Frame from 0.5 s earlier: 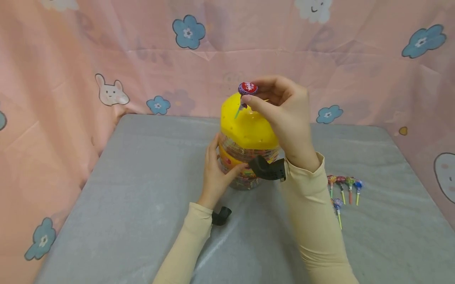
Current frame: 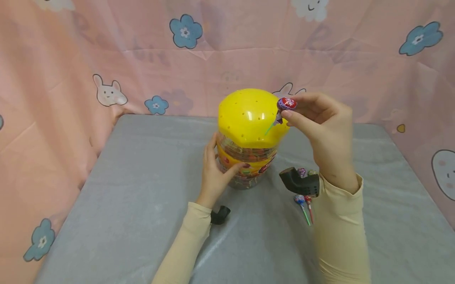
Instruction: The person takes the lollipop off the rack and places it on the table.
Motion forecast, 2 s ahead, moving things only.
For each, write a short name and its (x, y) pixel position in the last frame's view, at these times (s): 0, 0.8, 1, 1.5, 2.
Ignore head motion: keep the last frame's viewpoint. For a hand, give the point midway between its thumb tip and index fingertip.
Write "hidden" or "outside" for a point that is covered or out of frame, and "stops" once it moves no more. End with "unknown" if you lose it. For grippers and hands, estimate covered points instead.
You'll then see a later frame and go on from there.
purple and red lollipop with green stick: (284, 108) (352, 153) (362, 167) (369, 190) (350, 207)
right hand: (291, 107) (361, 152) (368, 166) (376, 189) (355, 202)

